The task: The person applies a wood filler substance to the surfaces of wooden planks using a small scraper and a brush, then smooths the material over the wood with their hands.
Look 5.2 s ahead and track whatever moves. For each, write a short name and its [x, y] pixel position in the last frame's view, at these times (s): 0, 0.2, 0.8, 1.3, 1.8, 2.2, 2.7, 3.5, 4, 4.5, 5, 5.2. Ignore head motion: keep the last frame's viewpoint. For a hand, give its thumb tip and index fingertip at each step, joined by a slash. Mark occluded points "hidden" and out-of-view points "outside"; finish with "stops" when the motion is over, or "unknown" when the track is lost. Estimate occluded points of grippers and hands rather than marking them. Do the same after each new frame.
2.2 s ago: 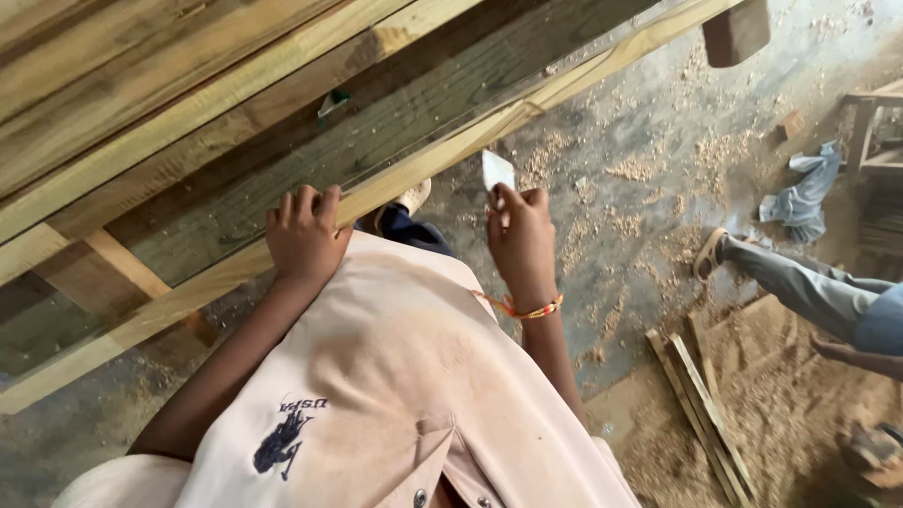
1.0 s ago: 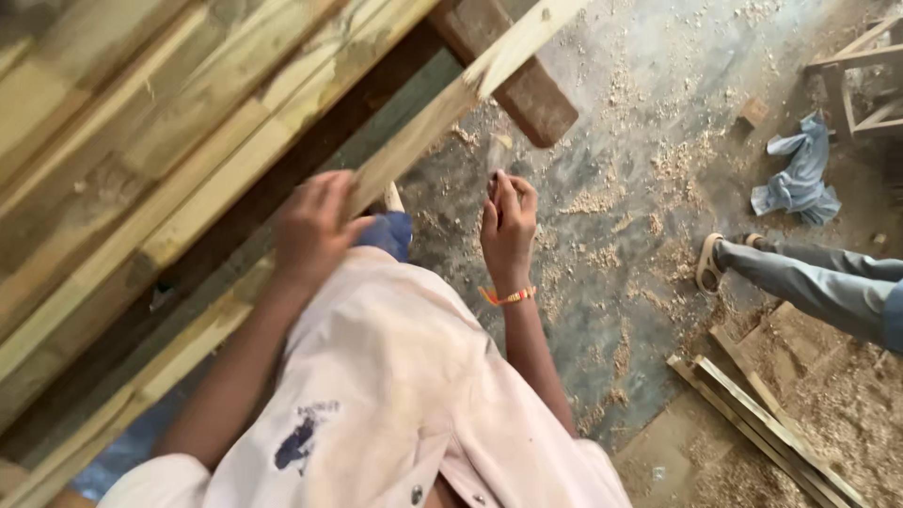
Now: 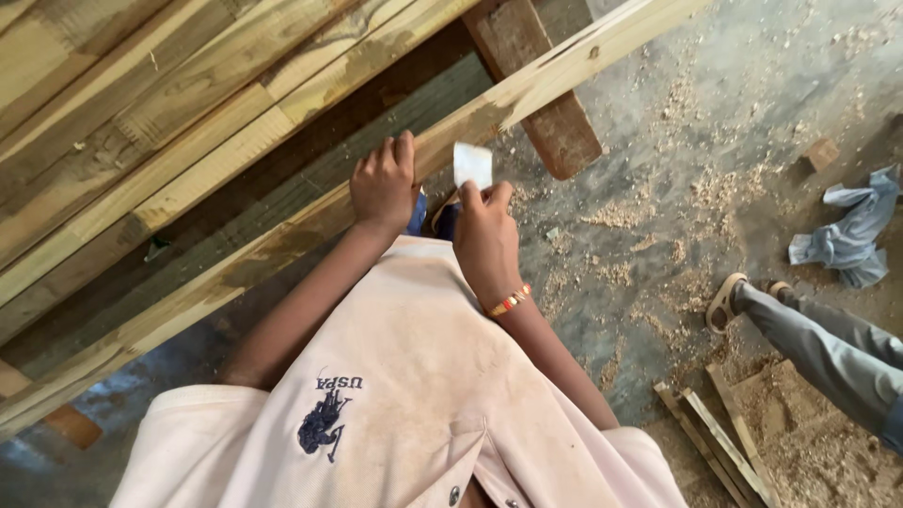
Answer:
metal scraper with wooden handle: [473, 172] [502, 142] [471, 164] [517, 140] [542, 146] [555, 137] [539, 140] [597, 102] [519, 152] [491, 191] [496, 232] [465, 208]
long narrow wooden plank: [219, 289] [219, 297] [221, 299] [219, 307] [237, 299] [233, 314] [236, 305] [236, 313] [232, 325] [216, 321] [237, 333] [241, 319]
left hand: [414, 176]/[405, 135] [419, 185]/[406, 149] [408, 166]/[402, 137] [416, 182]/[423, 153] [440, 195]/[430, 154] [431, 203]/[416, 182] [426, 199]/[416, 173] [431, 199]/[414, 183] [432, 204]/[416, 182] [436, 214]/[422, 191] [428, 221]/[411, 185] [423, 222]/[407, 179]
right hand: [468, 211]/[464, 190] [489, 182]/[499, 154] [455, 203]/[461, 177] [511, 169]/[517, 155] [533, 177]/[535, 159] [552, 165]/[553, 144] [525, 172]/[531, 158] [583, 135]/[587, 122] [519, 195]/[518, 168] [496, 216]/[490, 200] [506, 254]/[505, 232] [480, 230]/[471, 230]

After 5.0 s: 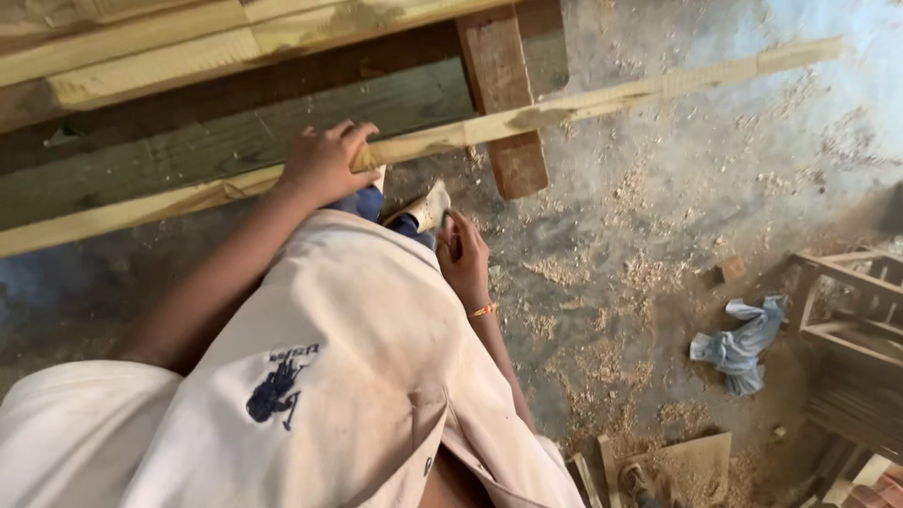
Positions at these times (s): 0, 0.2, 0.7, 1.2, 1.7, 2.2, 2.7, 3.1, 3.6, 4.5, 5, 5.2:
metal scraper with wooden handle: [442, 214] [418, 177] [416, 181] [405, 178] [493, 134] [604, 78] [634, 69] [621, 82] [597, 78] [509, 92] [421, 106] [379, 146]
long narrow wooden plank: [113, 217] [133, 210] [70, 151] outside [114, 102] outside [241, 14] [252, 37] [229, 57] [176, 101] [134, 111] [345, 193]
left hand: [376, 178]/[370, 135] [371, 177]/[368, 126] [368, 173]/[361, 133] [351, 170]/[356, 119] [362, 164]/[364, 124] [366, 95]/[351, 77] [366, 85]/[344, 79] [368, 88]/[346, 86] [375, 96]/[352, 93] [379, 98]/[352, 96] [342, 84]/[346, 81] [290, 163]/[290, 149]
right hand: [444, 240]/[450, 216] [426, 204]/[417, 200] [420, 186]/[420, 209] [405, 187]/[414, 210] [508, 200]/[508, 189] [608, 105]/[625, 55] [661, 72]/[648, 95] [622, 87]/[649, 82] [595, 82]/[622, 72] [507, 96]/[527, 81] [422, 106]/[438, 94] [367, 147]/[384, 136]

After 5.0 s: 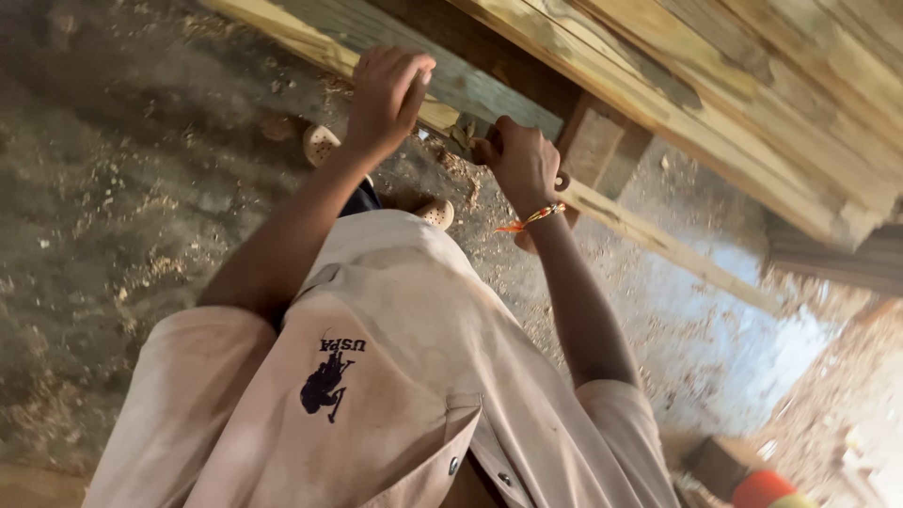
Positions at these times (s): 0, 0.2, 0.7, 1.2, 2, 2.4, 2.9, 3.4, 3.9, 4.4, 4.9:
metal scraper with wooden handle: [477, 138] [420, 148] [256, 242] [208, 341] [34, 257] [138, 235] [276, 157] outside outside outside outside
long narrow wooden plank: [289, 34] [378, 136] stops
left hand: [425, 72]/[429, 69] [331, 109]/[331, 87] [275, 239]/[255, 221] [194, 346]/[181, 337] outside outside outside [73, 290]/[74, 276] [84, 267]/[95, 267] [80, 265]/[93, 264] [78, 272]/[89, 270]
right hand: [478, 140]/[498, 139] [410, 142]/[429, 142] [274, 257]/[276, 241] [215, 333]/[224, 331] [76, 266]/[71, 244] [161, 257]/[162, 234] [290, 204]/[289, 151] outside outside outside outside

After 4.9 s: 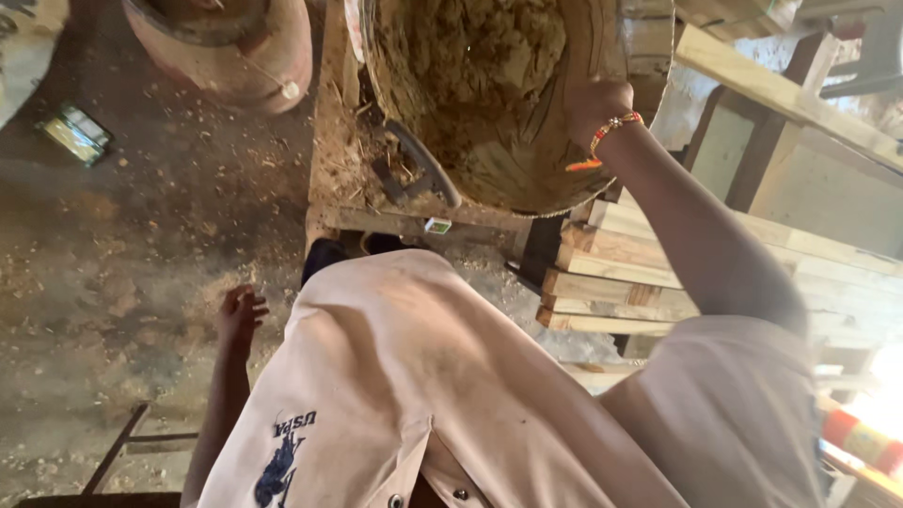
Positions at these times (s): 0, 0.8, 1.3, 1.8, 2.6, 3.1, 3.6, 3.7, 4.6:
metal scraper with wooden handle: [598, 103] [593, 190] [586, 216] [624, 253] [588, 346] [570, 336] [514, 401] [525, 420] [572, 421]
long narrow wooden plank: [607, 378] [607, 378] [607, 378] [607, 378] [607, 378] [607, 378] [607, 378] [616, 454] [610, 410]
left hand: [252, 285]/[253, 281] [251, 264]/[252, 261] [248, 236]/[250, 232] [244, 206]/[240, 206] [374, 143]/[361, 129] [416, 133]/[398, 124] [478, 297]/[505, 265] [474, 296]/[501, 260] [478, 259]/[456, 235]
right hand: [583, 112]/[586, 101] [612, 211]/[592, 205] [621, 218]/[627, 219] [652, 267]/[638, 249] [583, 366]/[584, 348] [556, 350]/[555, 339] [503, 409]/[509, 402] [518, 424]/[523, 417] [561, 421]/[570, 421]

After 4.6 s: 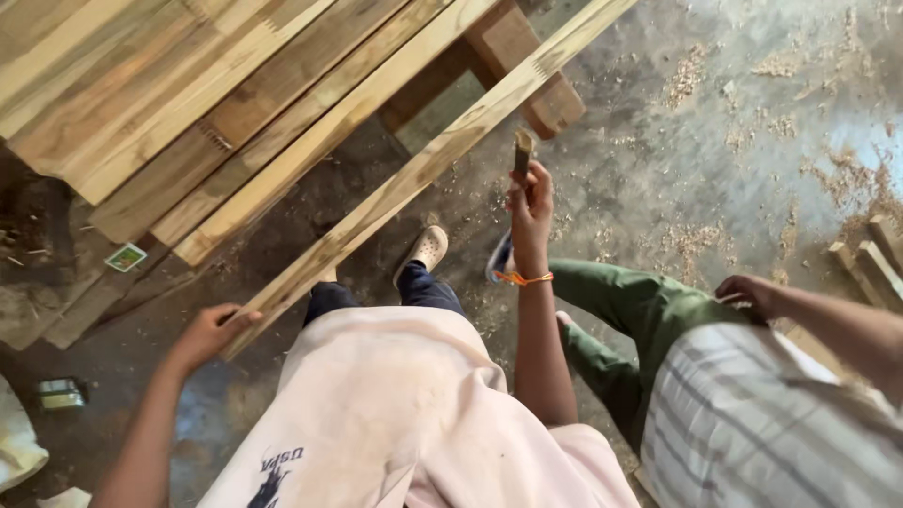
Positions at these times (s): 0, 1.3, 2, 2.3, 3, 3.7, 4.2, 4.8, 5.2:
metal scraper with wooden handle: [522, 162] [520, 215] [500, 198] [446, 196] [432, 162] [451, 152] [419, 196] [505, 215] [538, 202]
long narrow wooden plank: [522, 82] [445, 70] [445, 70] [445, 70] [442, 72] [439, 74] [374, 96] [374, 96] [405, 165]
left hand: [256, 324]/[255, 327] [360, 230]/[354, 208] [342, 253]/[338, 235] [298, 282]/[290, 267] unknown
right hand: [515, 185]/[524, 165] [520, 227]/[525, 208] [498, 213]/[508, 189] [449, 209]/[454, 182] [445, 189]/[429, 160] [450, 173]/[450, 161] [432, 221]/[428, 199] [512, 226]/[505, 201] [546, 211]/[538, 189]

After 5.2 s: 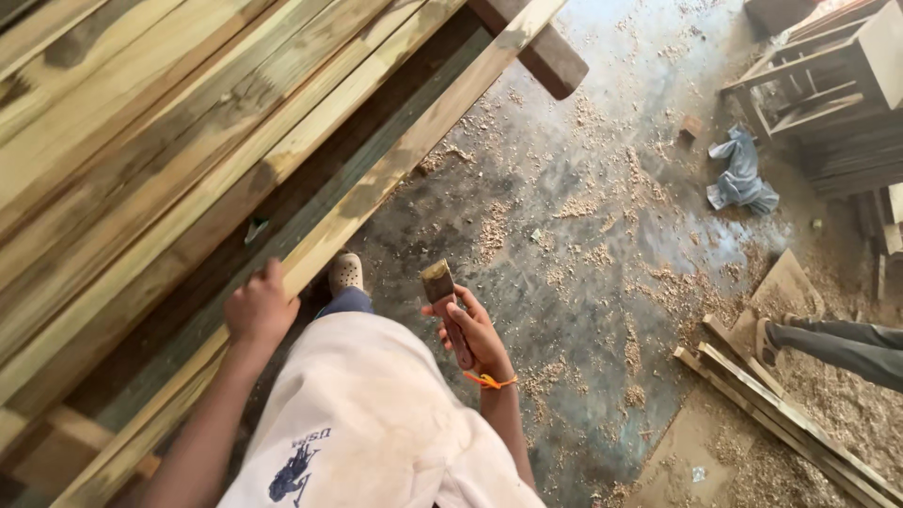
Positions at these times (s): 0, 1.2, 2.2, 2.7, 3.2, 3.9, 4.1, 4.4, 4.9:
metal scraper with wooden handle: [443, 296] [417, 148] [453, 140] [525, 107] [492, 121] [325, 217] [328, 196] [288, 251] [371, 201]
long narrow wooden plank: [310, 254] [180, 310] [220, 283] [261, 322] [169, 336] outside outside outside [34, 380]
left hand: [292, 300]/[271, 271] [340, 208]/[319, 191] [355, 226]/[345, 221] [291, 317]/[269, 297] [281, 278]/[260, 259] [252, 315]/[219, 287] [239, 319]/[202, 286] [234, 311]/[200, 275] [239, 279]/[250, 292]
right hand: [451, 303]/[443, 285] [426, 166]/[412, 139] [455, 157]/[461, 150] [523, 110]/[525, 102] [493, 138]/[498, 124] [339, 249]/[326, 217] [330, 231]/[325, 201] [294, 280]/[292, 249] [370, 232]/[370, 193]

